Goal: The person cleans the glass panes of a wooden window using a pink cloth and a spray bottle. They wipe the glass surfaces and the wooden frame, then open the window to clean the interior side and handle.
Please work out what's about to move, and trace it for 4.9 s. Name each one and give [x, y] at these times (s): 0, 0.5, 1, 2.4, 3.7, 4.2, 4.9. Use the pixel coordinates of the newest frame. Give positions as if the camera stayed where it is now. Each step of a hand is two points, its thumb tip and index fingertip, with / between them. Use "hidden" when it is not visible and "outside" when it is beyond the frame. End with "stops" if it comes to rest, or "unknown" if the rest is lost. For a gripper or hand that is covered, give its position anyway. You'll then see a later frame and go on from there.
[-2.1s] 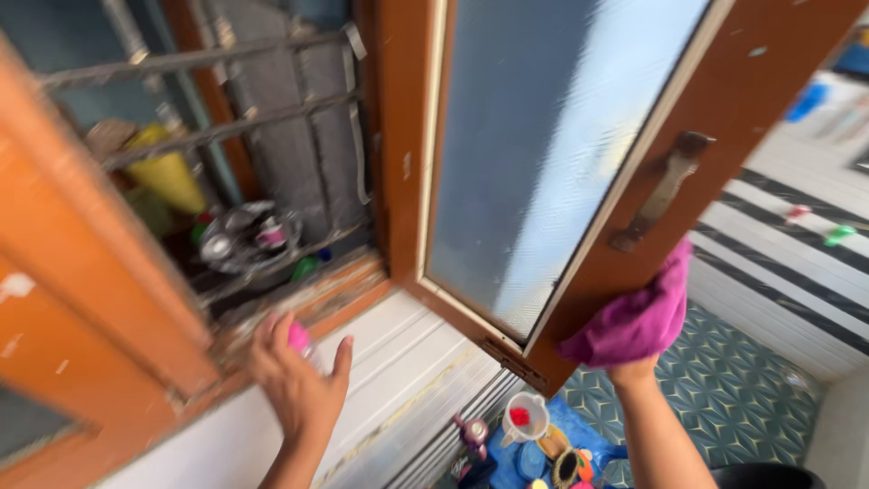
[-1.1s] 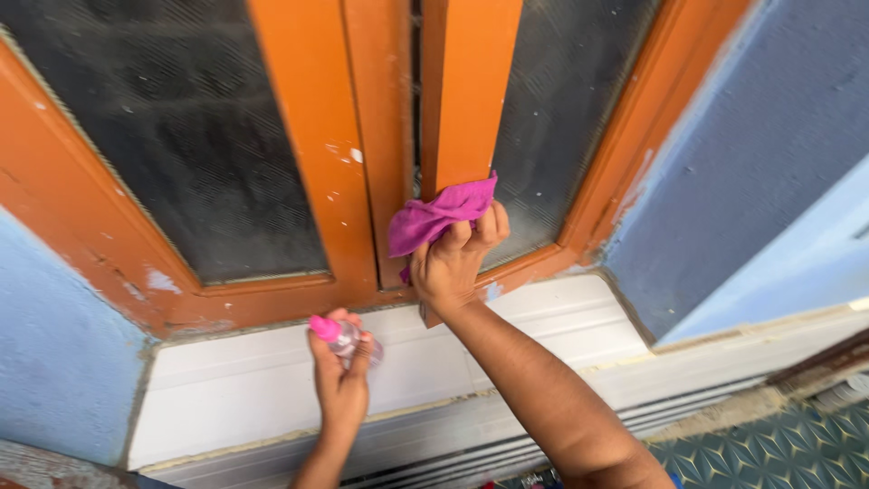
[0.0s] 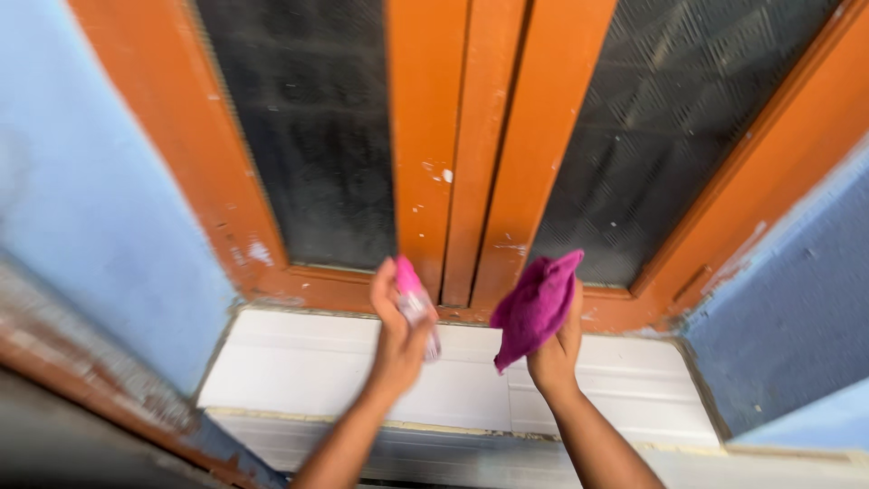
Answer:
pink cloth: [536, 307] [527, 216] outside [494, 61] [612, 226] [196, 19] outside
small clear spray bottle with pink cap: [417, 310] outside outside [307, 327] [638, 436] hidden hidden
left hand: [424, 314]/[385, 260] outside outside [318, 335]/[304, 294] [534, 351]/[542, 346] [217, 150]/[205, 133] outside
right hand: [535, 304]/[554, 266] [515, 228]/[540, 181] outside [519, 104]/[526, 16] [612, 210]/[647, 150] [214, 100]/outside outside

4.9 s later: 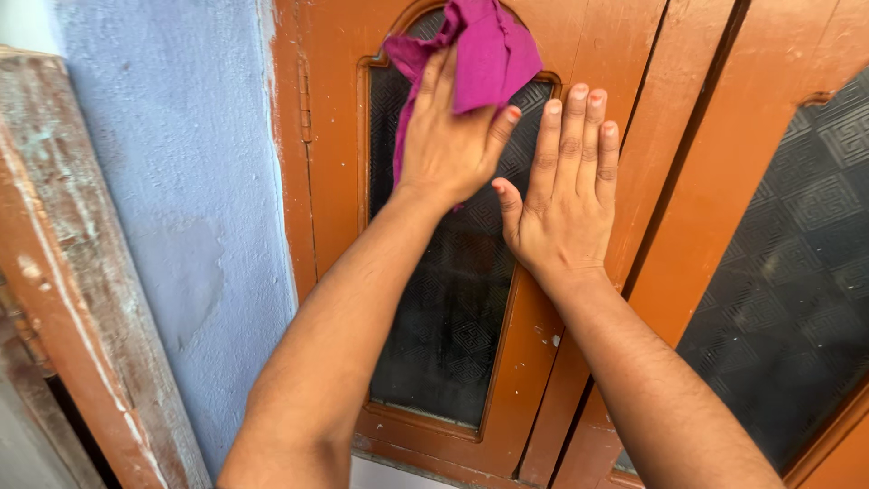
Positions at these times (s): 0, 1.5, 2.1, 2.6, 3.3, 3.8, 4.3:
pink cloth: [468, 61] [475, 198] [400, 226] [467, 115] [470, 350] [484, 341] [443, 384]
left hand: [507, 106]/[494, 76] [472, 227]/[469, 201] [435, 246]/[401, 216] [490, 148]/[455, 92] [481, 368]/[469, 338] [497, 362]/[488, 327] [459, 413]/[452, 373]
right hand: [499, 176]/[559, 102] [552, 170]/[569, 132] [535, 177]/[562, 133] [561, 179]/[558, 148] [562, 186]/[566, 150] [551, 185]/[574, 142] [468, 328]/[516, 281]

